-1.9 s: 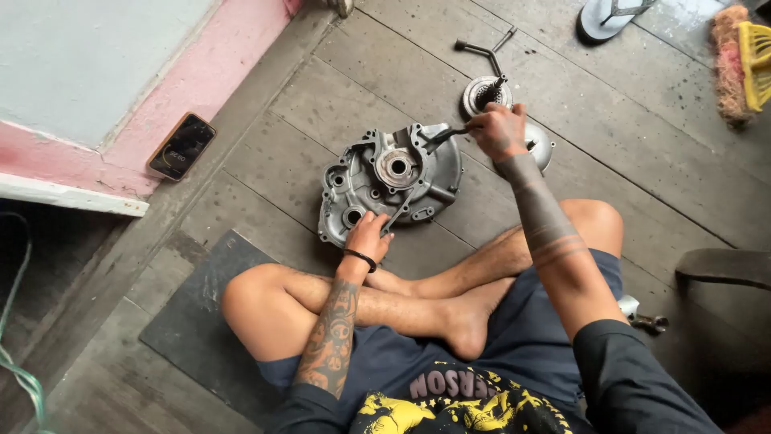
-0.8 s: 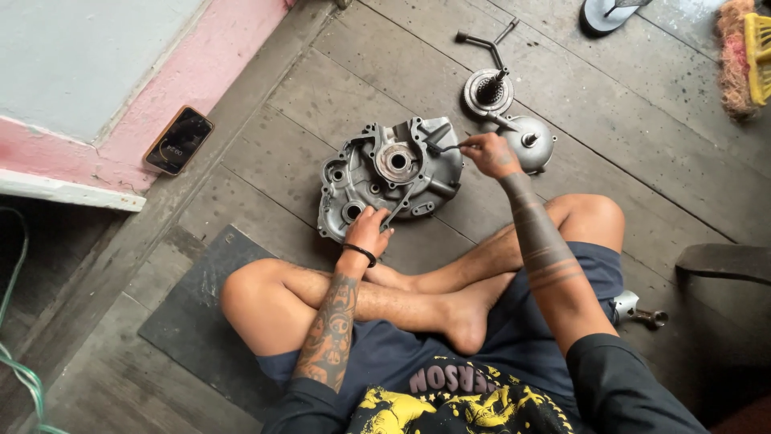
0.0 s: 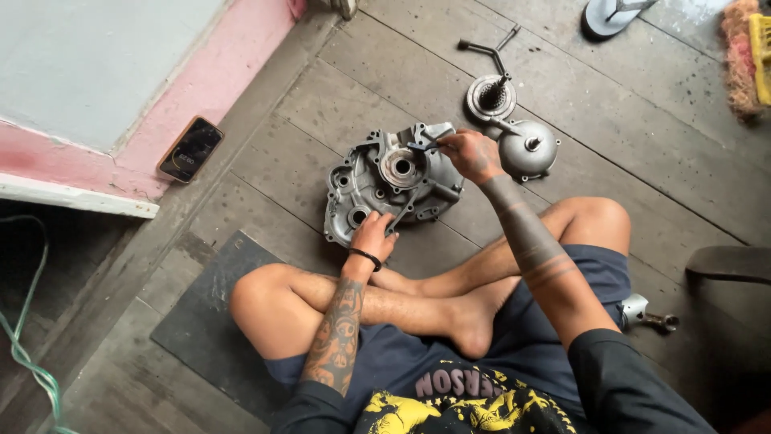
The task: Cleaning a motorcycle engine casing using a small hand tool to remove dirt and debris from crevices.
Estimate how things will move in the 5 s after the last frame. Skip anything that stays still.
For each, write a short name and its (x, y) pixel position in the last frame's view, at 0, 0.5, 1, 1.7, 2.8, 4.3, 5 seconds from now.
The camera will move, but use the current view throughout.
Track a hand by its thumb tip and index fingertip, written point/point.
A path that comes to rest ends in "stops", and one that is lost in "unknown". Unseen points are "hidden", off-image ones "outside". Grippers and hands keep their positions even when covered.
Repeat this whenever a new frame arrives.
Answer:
small dark cleaning brush: (429, 146) (432, 123) (441, 121) (436, 144) (454, 160) (447, 163) (435, 196)
right hand: (442, 149)/(438, 143) (448, 131)/(445, 126) (459, 124)/(455, 123) (446, 158)/(441, 148) (475, 164)/(466, 159) (460, 174)/(453, 163) (450, 213)/(445, 203)

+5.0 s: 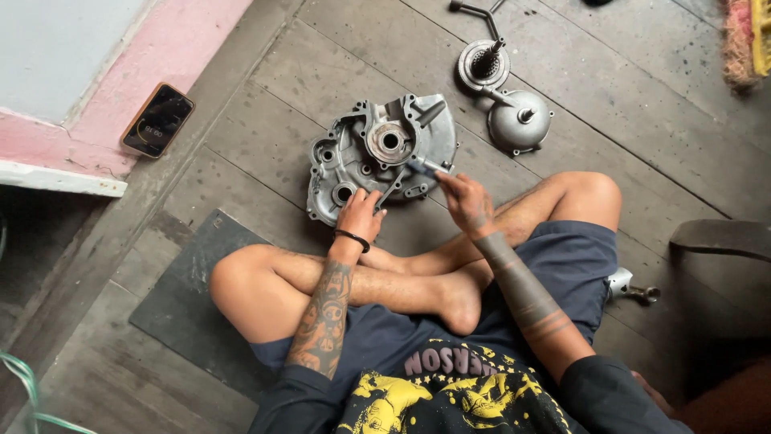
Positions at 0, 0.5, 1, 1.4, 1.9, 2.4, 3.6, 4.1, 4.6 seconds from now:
small dark cleaning brush: (426, 170) (419, 179) (436, 167) (410, 186) (436, 170) (418, 176) (409, 192) (437, 167) (456, 163)
right hand: (441, 187)/(437, 177) (439, 195)/(433, 184) (452, 180)/(446, 169) (429, 203)/(420, 190) (454, 189)/(443, 172) (441, 192)/(430, 178) (434, 202)/(422, 190) (454, 183)/(446, 168) (477, 168)/(470, 161)

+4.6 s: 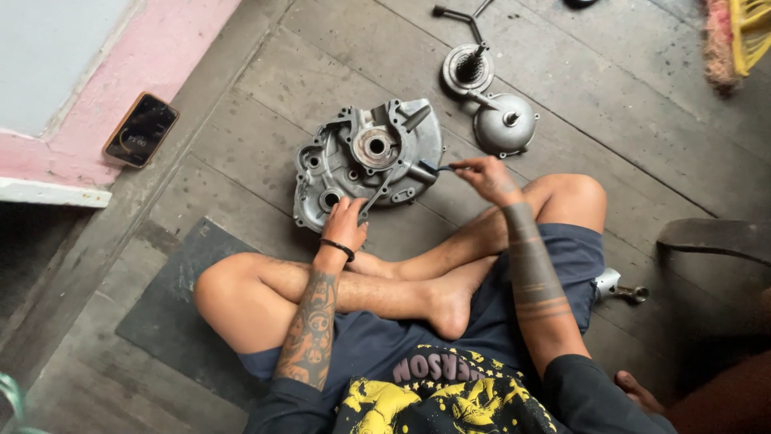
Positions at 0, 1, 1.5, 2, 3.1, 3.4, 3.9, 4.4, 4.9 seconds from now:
small dark cleaning brush: (438, 168) (420, 147) (417, 142) (417, 146) (430, 113) (426, 117) (442, 96) (417, 121) (426, 157)
right hand: (460, 173)/(453, 166) (433, 169)/(426, 151) (426, 155)/(418, 145) (430, 163)/(422, 150) (457, 98)/(449, 101) (459, 104)/(443, 107) (466, 87)/(457, 87) (434, 125)/(427, 125) (448, 155)/(439, 160)

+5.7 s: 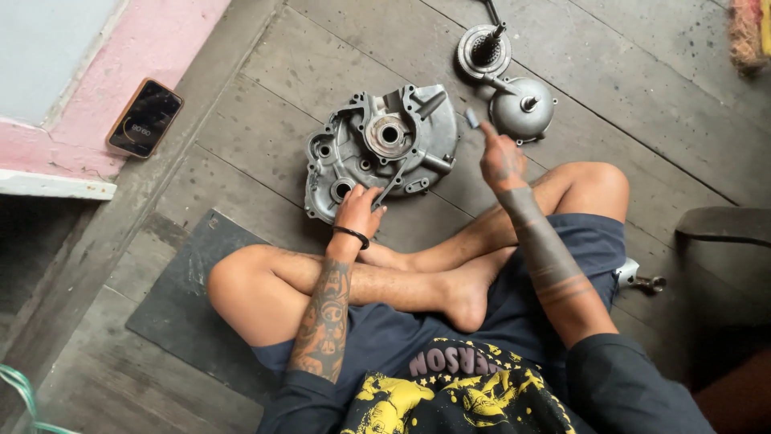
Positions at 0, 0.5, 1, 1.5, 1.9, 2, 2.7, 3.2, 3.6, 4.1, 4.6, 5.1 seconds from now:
small dark cleaning brush: (475, 122) (450, 134) (448, 161) (452, 161) (445, 163) (430, 149) (419, 167) (403, 182) (401, 184) (397, 178) (402, 188) (416, 182)
left hand: (385, 212)/(382, 193) (385, 212)/(383, 193) (385, 212)/(381, 196) (384, 212)/(380, 195) (382, 212)/(379, 195) (382, 211)/(380, 195) (383, 212)/(379, 196) (383, 213)/(381, 196) (384, 213)/(380, 197) (385, 212)/(380, 195) (381, 213)/(376, 200) (373, 208)/(371, 207)
right hand: (492, 146)/(479, 125) (465, 149)/(450, 131) (474, 176)/(461, 162) (471, 179)/(463, 162) (462, 176)/(453, 162) (445, 165)/(435, 149) (439, 190)/(428, 171) (429, 201)/(413, 185) (433, 195)/(415, 183) (427, 199)/(408, 182) (430, 202)/(415, 191) (437, 199)/(426, 185)

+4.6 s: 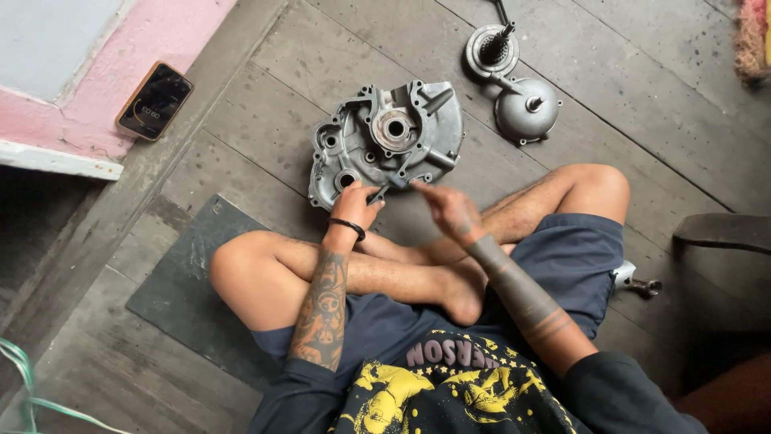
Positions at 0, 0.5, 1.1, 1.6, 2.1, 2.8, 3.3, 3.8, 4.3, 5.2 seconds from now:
small dark cleaning brush: (404, 182) (418, 176) (389, 199) (408, 185) (388, 200) (407, 169) (435, 155) (442, 129) (461, 113) (433, 104)
left hand: (381, 207)/(378, 193) (374, 201)/(372, 200) (348, 181)/(343, 175) (351, 185)/(346, 177) (358, 186)/(355, 177) (381, 203)/(375, 195) stops
right hand: (431, 197)/(416, 186) (439, 195)/(428, 179) (416, 215)/(401, 201) (426, 209)/(412, 194) (412, 223)/(398, 210) (437, 183)/(425, 177) (469, 154)/(449, 151) (471, 127)/(460, 128) (479, 118)/(476, 109) (451, 104)/(450, 99)

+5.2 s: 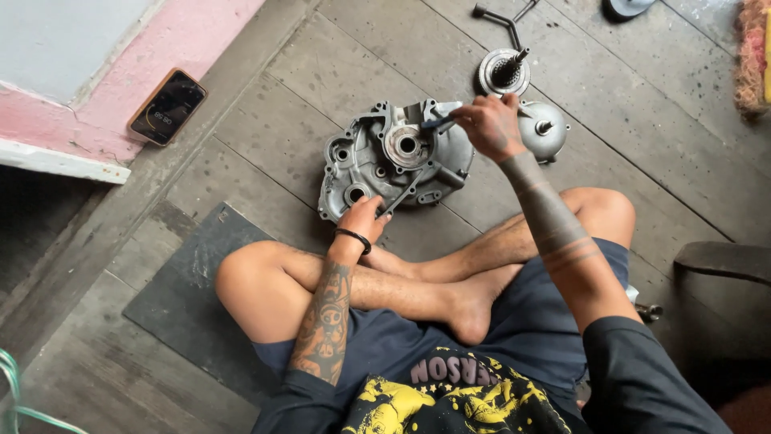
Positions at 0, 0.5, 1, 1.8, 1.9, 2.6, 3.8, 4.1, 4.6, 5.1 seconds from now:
small dark cleaning brush: (438, 122) (438, 107) (437, 108) (450, 116) (452, 127) (433, 168) (419, 183) (419, 185) (414, 192) (441, 169)
right hand: (456, 122)/(455, 118) (455, 105)/(452, 102) (454, 107)/(454, 103) (464, 118)/(465, 114) (462, 129)/(465, 125) (450, 183)/(448, 177) (439, 187)/(435, 180) (441, 190)/(434, 183) (433, 195)/(429, 193) (464, 179)/(459, 171)

